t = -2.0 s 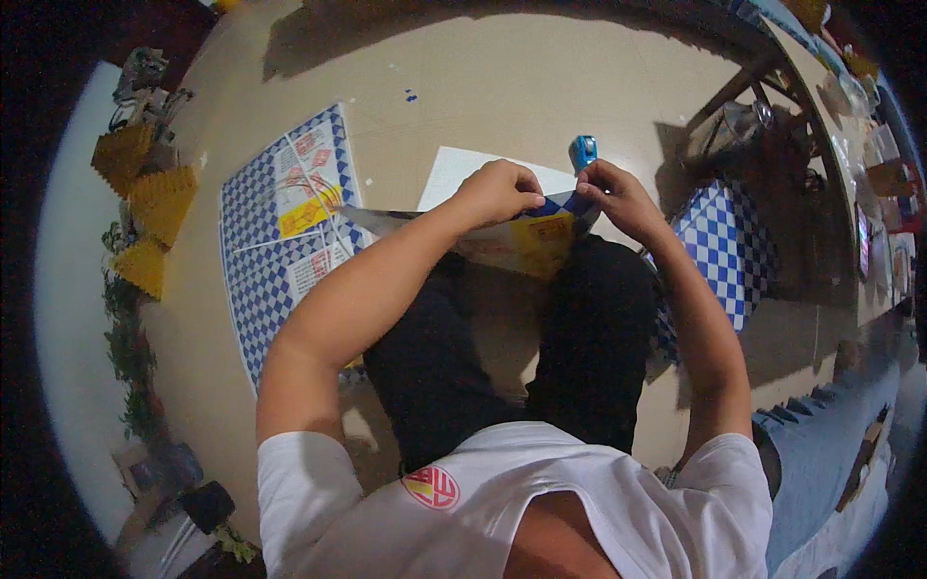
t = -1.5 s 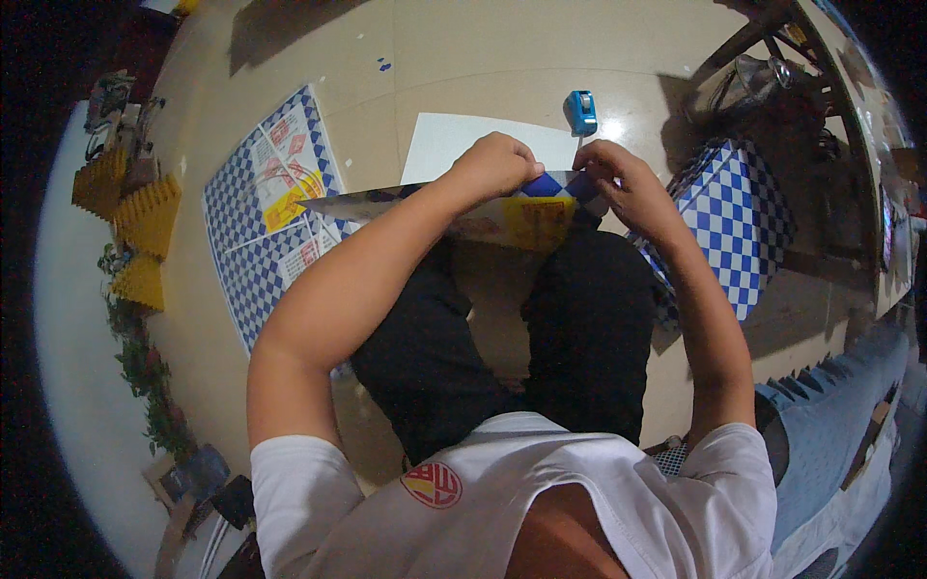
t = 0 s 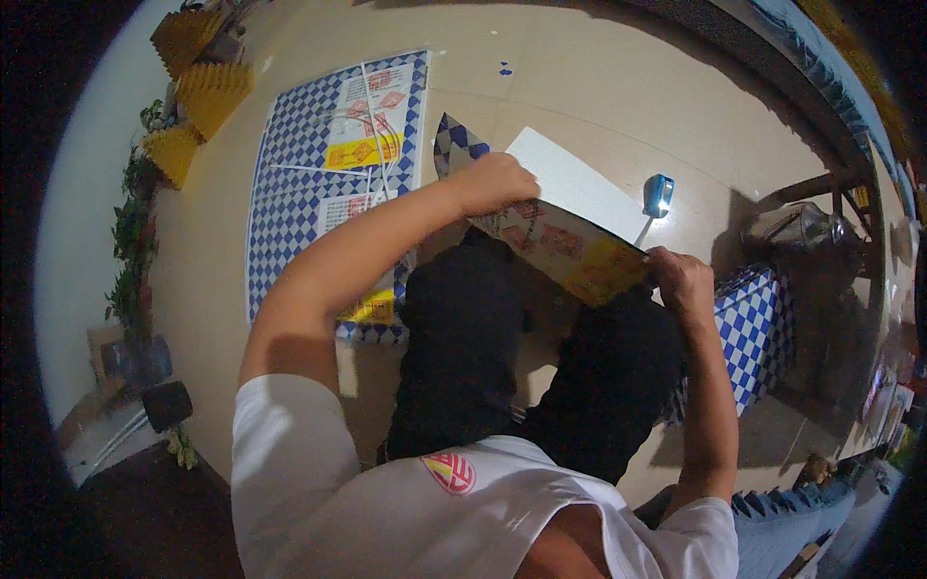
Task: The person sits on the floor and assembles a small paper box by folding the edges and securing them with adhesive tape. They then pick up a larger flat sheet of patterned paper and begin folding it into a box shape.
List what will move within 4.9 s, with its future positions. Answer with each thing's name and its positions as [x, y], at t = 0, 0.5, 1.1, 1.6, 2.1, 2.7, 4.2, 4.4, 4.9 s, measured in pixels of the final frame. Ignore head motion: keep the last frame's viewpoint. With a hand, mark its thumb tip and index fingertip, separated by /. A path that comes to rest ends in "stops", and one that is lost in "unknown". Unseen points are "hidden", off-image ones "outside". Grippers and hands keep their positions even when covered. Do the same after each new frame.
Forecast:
blue-and-white checkered paper sheet with printed label: [539, 232] [533, 214] [491, 185] [543, 234] [490, 208] [533, 227] [563, 243] [558, 243] [575, 248]
left hand: [522, 199]/[523, 197] [415, 135]/[415, 132] [643, 216]/[644, 203] [592, 213]/[579, 201] [484, 171]/[474, 163] [533, 182]/[527, 173] [538, 209]/[540, 202] [539, 210]/[531, 207] [537, 215]/[532, 210]
right hand: [656, 264]/[651, 260] [681, 264]/[676, 251] [665, 249]/[680, 176] [684, 239]/[685, 240] [704, 220]/[703, 214] [714, 265]/[725, 267] [588, 235]/[590, 210] [593, 241]/[599, 231] [715, 284]/[719, 280]

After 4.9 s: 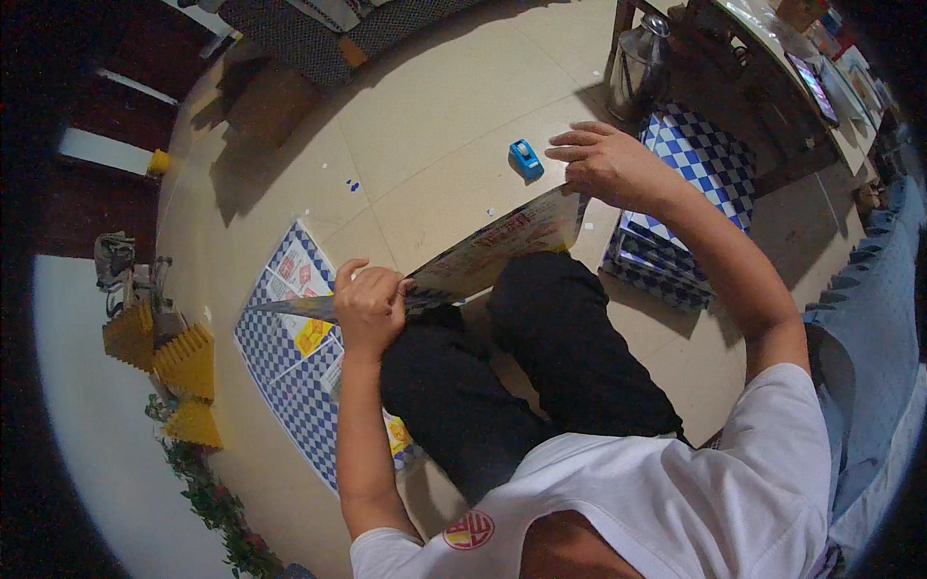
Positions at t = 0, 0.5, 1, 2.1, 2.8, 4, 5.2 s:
blue-and-white checkered paper sheet with printed label: [442, 278] [440, 277] [470, 258] [459, 252] [448, 262] [464, 261] [374, 332]
left hand: [405, 282]/[398, 282] [367, 293]/[361, 271] [395, 266]/[390, 266] [421, 278]/[402, 243] [418, 267]/[413, 259] [363, 317]/[363, 309] [486, 241]/[470, 224]
right hand: [572, 189]/[574, 183] [570, 174]/[569, 173] [469, 226]/[473, 219] [431, 235]/[445, 236] [450, 233]/[421, 219] [503, 221]/[481, 218] [491, 256]/[482, 221]

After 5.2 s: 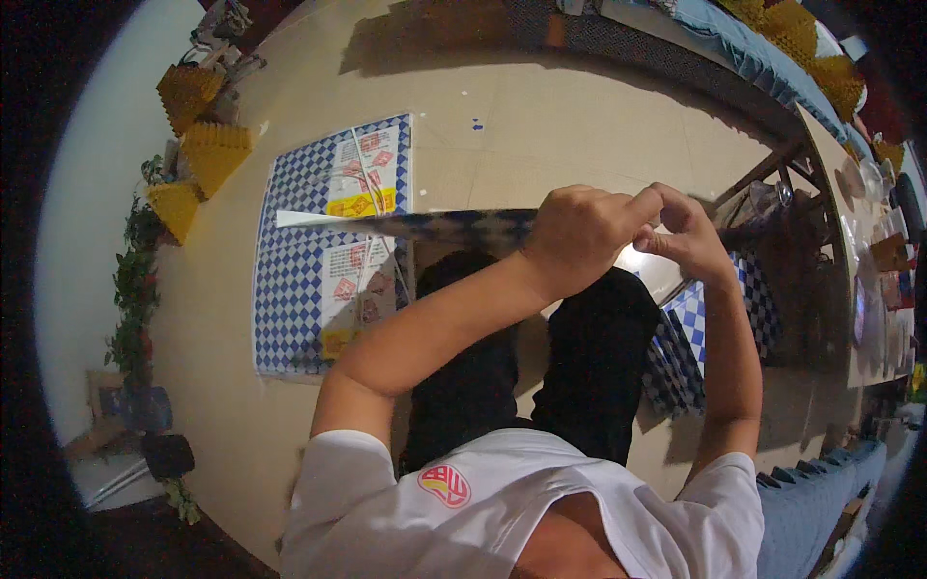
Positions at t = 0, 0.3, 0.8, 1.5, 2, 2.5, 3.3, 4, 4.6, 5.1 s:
blue-and-white checkered paper sheet with printed label: [500, 229] [545, 246] [518, 238] [513, 238] [523, 234] [535, 225] [523, 215] [510, 216] [491, 205] [499, 229]
left hand: [642, 230]/[646, 212] [571, 232]/[567, 217] [475, 218]/[470, 214] [476, 238]/[476, 235] [492, 227]/[484, 229] [533, 220]/[527, 220] [548, 213]/[541, 215] [542, 211]/[543, 209] [540, 227]/[549, 204] [507, 220]/[512, 213]
right hand: [630, 244]/[635, 219] [644, 244]/[659, 232] [605, 233]/[614, 226] [600, 258]/[602, 260] [603, 250]/[604, 259] [600, 238]/[604, 251] [607, 233]/[606, 235] [562, 247]/[562, 210] [570, 246]/[562, 224] [576, 248]/[569, 232]

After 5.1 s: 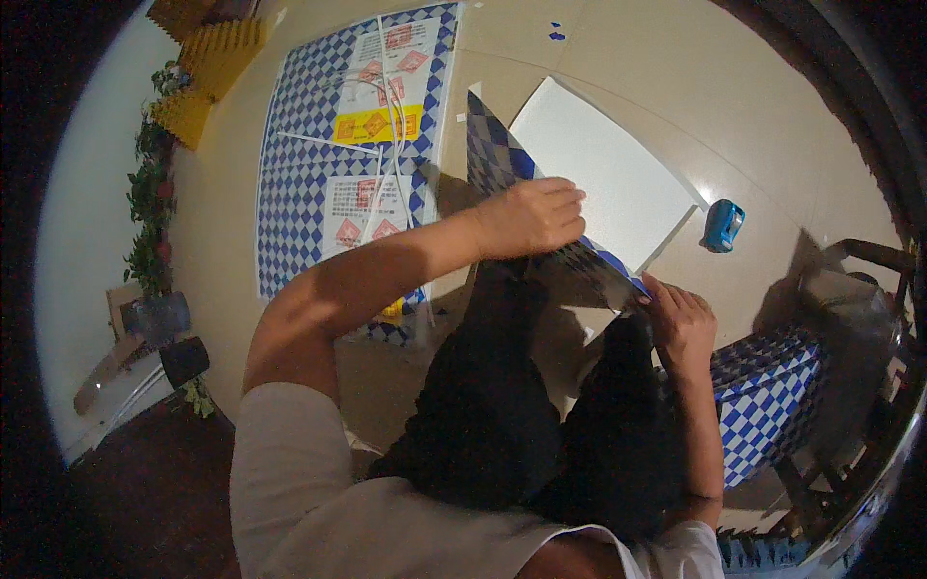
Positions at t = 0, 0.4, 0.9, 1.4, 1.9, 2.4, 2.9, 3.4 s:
left hand: [563, 230]/[573, 220] [498, 179]/[510, 172] [474, 175]/[477, 153] [437, 126]/[444, 135] [445, 147]/[458, 137] [461, 147]/[457, 153] [460, 147]/[449, 154] [453, 164]/[468, 144]
right hand: [649, 302]/[649, 276] [658, 301]/[654, 277] [671, 298]/[674, 276] [672, 307]/[669, 282] [673, 309]/[668, 284] stops

